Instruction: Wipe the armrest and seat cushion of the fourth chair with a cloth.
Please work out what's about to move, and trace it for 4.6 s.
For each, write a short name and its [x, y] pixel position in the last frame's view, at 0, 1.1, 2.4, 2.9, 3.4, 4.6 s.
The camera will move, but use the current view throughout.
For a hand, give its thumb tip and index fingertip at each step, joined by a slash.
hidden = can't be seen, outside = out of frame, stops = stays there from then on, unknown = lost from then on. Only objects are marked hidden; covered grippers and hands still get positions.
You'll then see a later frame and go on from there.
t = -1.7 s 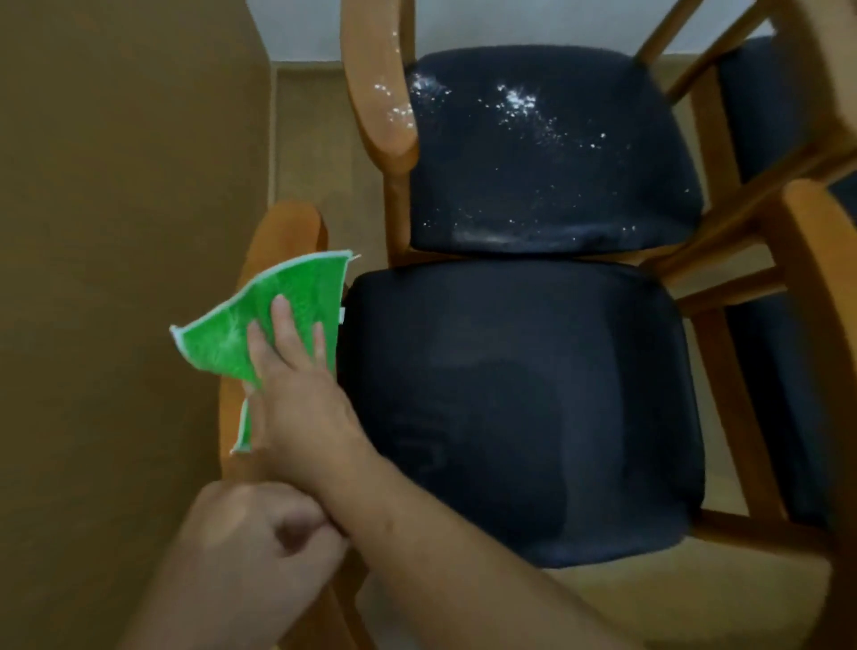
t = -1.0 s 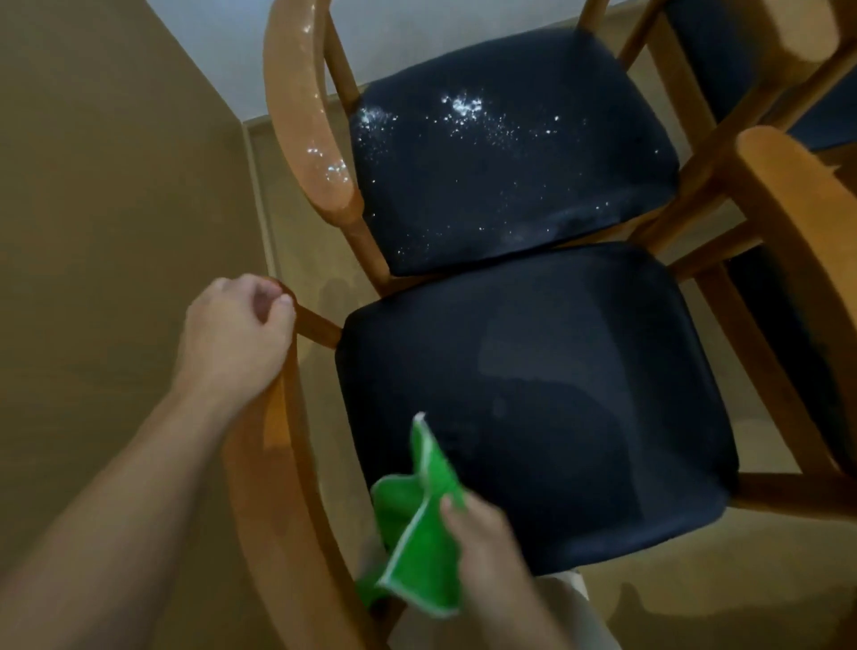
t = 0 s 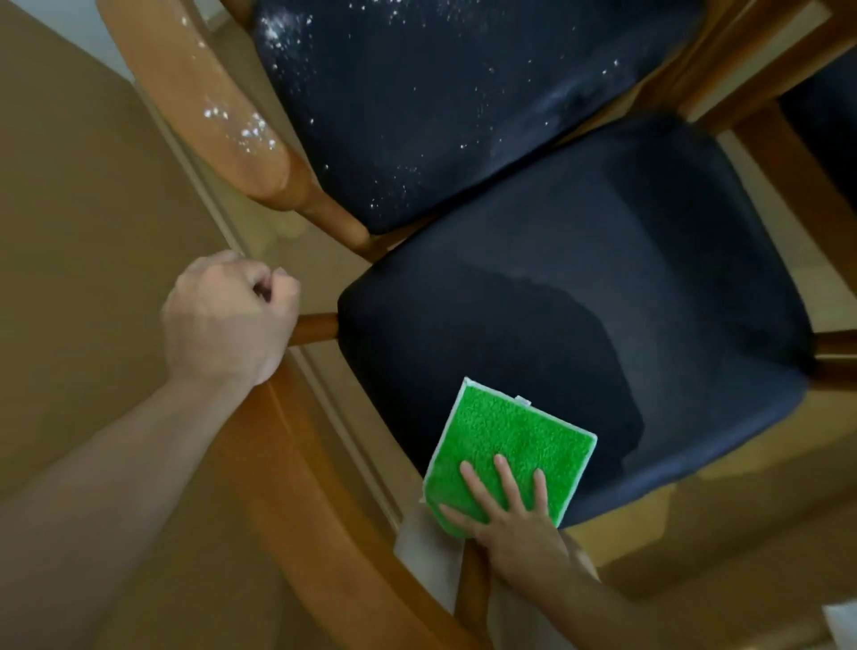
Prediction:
green cloth with white trim: [506, 458] [182, 91] outside [172, 39] outside outside
left hand: [274, 265]/[263, 311] [310, 302]/[299, 313] outside outside outside outside
right hand: [484, 530]/[440, 497] [173, 147]/[159, 67] outside [145, 44]/[200, 46] outside outside

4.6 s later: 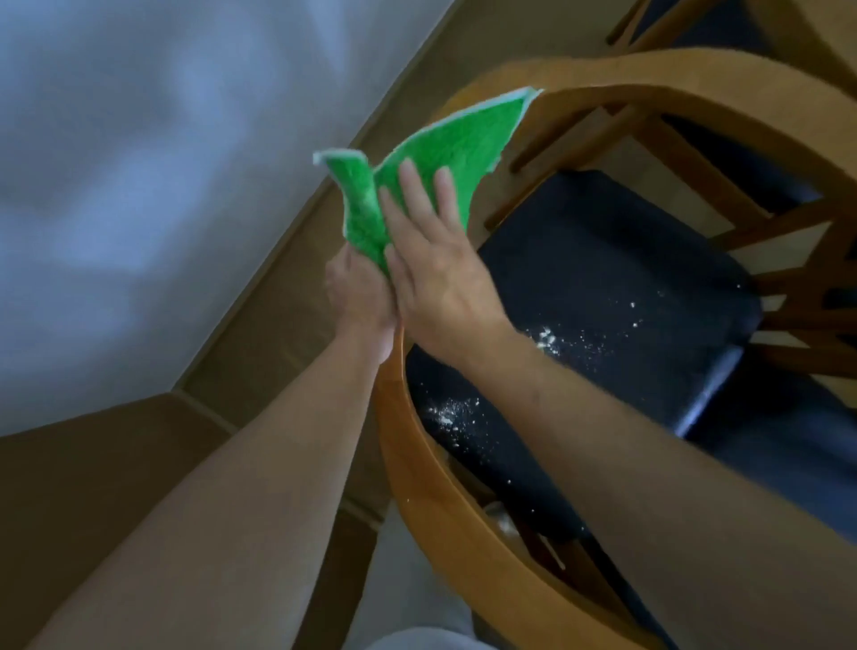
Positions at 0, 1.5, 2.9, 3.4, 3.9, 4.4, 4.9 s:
green cloth with white trim: [422, 174] [505, 480] [690, 276] [513, 403] [611, 302] [549, 365] [700, 312]
left hand: [357, 237]/[391, 241] [348, 236]/[361, 233] [547, 258]/[474, 238] [549, 259]/[475, 239] [539, 261]/[474, 237] [539, 258]/[473, 243] [546, 258]/[475, 246]
right hand: [399, 244]/[399, 189] [517, 445]/[492, 480] [674, 278]/[700, 264] [494, 419]/[498, 372] [589, 299]/[609, 274] [561, 363]/[575, 349] [710, 319]/[744, 319]

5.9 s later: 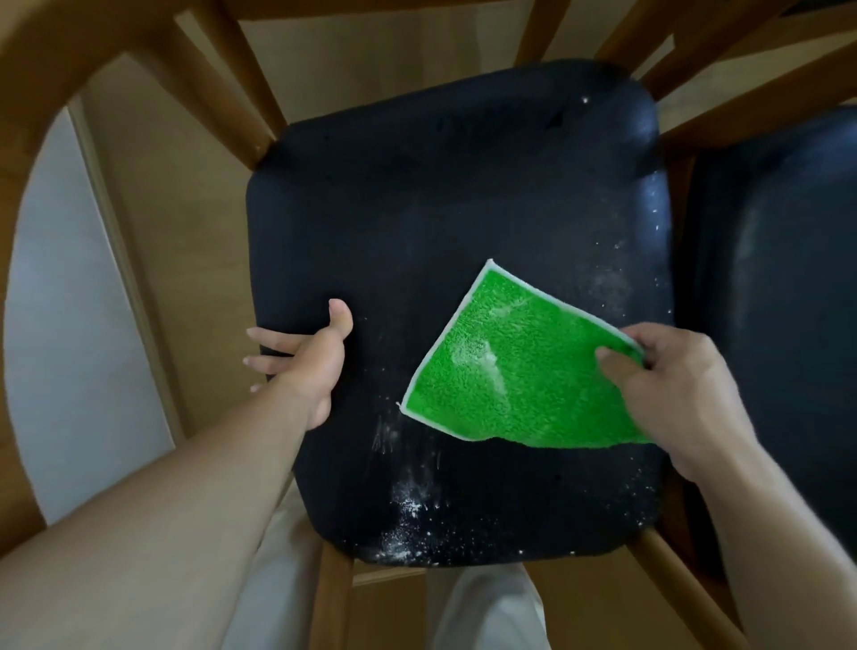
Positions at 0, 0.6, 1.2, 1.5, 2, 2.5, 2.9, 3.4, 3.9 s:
green cloth with white trim: [522, 369] [510, 367] [499, 368] [491, 383] [497, 375] [544, 265] [423, 483] [437, 324] [437, 310]
right hand: [601, 345]/[598, 353] [540, 378]/[550, 340] [500, 420]/[516, 399] [511, 438]/[506, 428] [512, 347]/[523, 347] [483, 280]/[538, 235] [399, 550]/[387, 489] [381, 373]/[401, 311] [383, 346]/[408, 284]

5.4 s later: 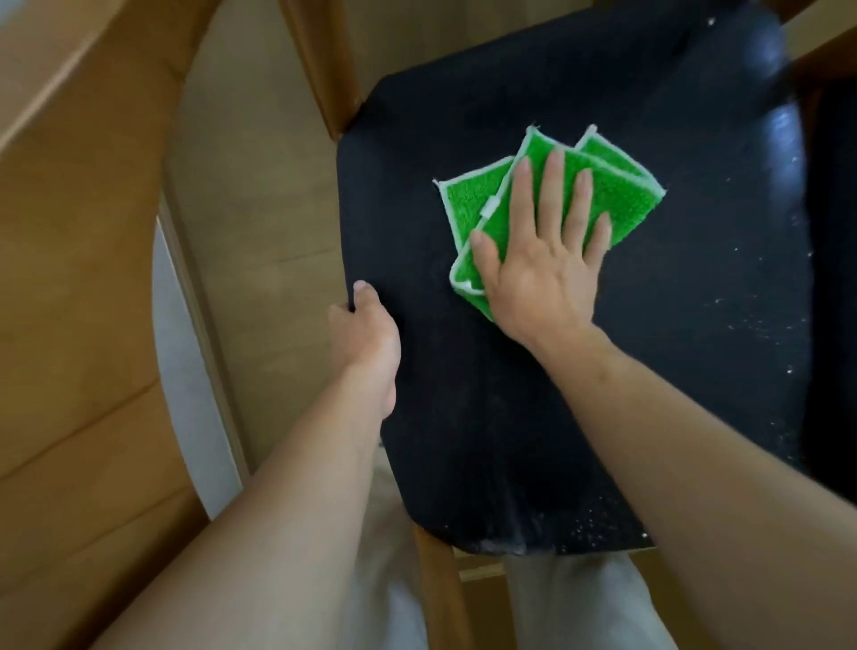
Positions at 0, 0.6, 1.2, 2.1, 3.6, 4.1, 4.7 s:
green cloth with white trim: [542, 208] [534, 341] [496, 471] [697, 46] [742, 258] [702, 56] [768, 278]
left hand: [352, 284]/[353, 302] [418, 200]/[352, 242] [413, 191]/[342, 248] [394, 203]/[339, 252] [436, 196]/[347, 192] [674, 190]/[502, 97] [666, 195]/[499, 99]
right hand: [482, 233]/[528, 171] [469, 396]/[508, 295] [476, 529]/[468, 466] [657, 20]/outside [704, 255]/[753, 214] [674, 43]/outside [724, 264]/[785, 250]

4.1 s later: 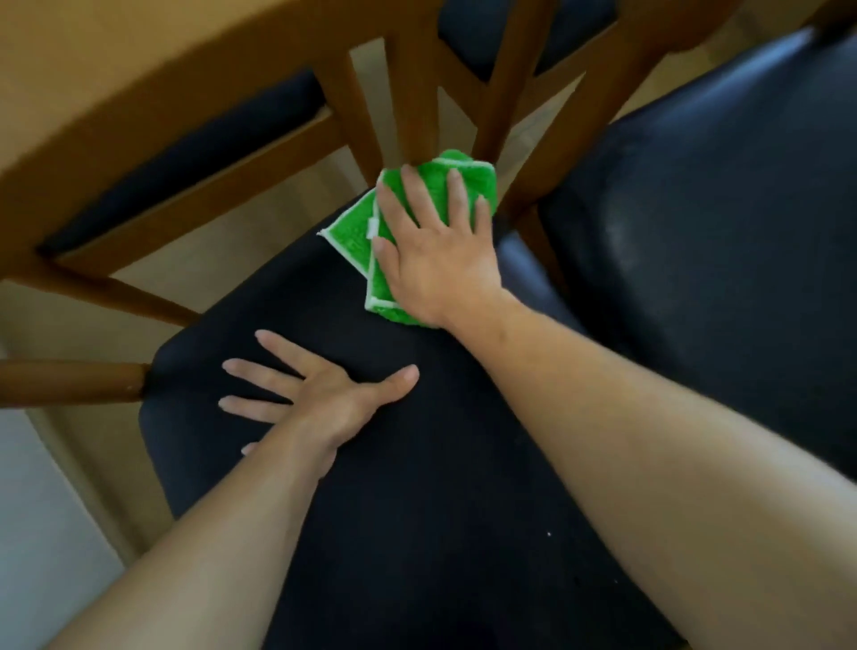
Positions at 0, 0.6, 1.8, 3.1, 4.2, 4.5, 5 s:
green cloth with white trim: [415, 230] [562, 386] [558, 385] [594, 609] [647, 627] outside [658, 598]
left hand: [427, 361]/[259, 331] [430, 361]/[259, 331] [431, 372]/[369, 360] [428, 373]/[354, 375] [428, 375]/[385, 403] [441, 381]/[371, 397] [442, 380]/[373, 385]
right hand: [381, 236]/[386, 180] [515, 393]/[570, 349] [508, 383]/[551, 339] [555, 588]/[621, 604] [647, 622]/[698, 641] outside [697, 612]/[716, 638]

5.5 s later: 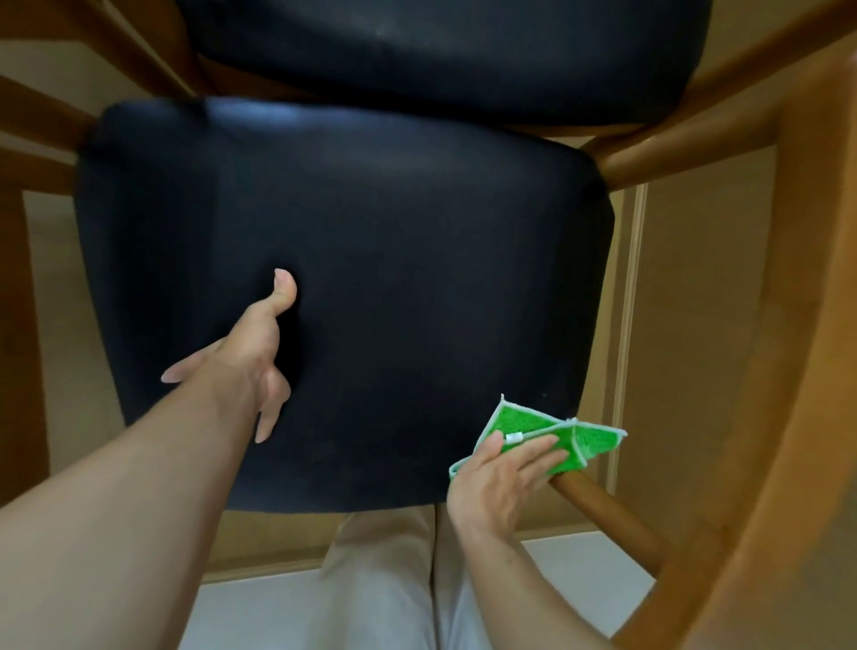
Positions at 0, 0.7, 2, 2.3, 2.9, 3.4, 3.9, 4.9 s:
green cloth with white trim: [536, 440] [567, 343] [580, 283] [517, 181] [483, 345] [559, 202] [219, 132] [237, 449]
left hand: [300, 263]/[302, 319] [303, 263]/[287, 320] [301, 264]/[288, 321] [304, 270]/[311, 320] [295, 268]/[309, 315] [288, 261]/[271, 319] [289, 297]/[256, 357] [168, 454]/[203, 472]
right hand: [498, 436]/[550, 442] [567, 349]/[598, 338] [555, 264]/[589, 239] [468, 198]/[481, 148] [431, 393]/[462, 339] [520, 240]/[544, 194] [182, 176]/[151, 117] [300, 499]/[256, 468]

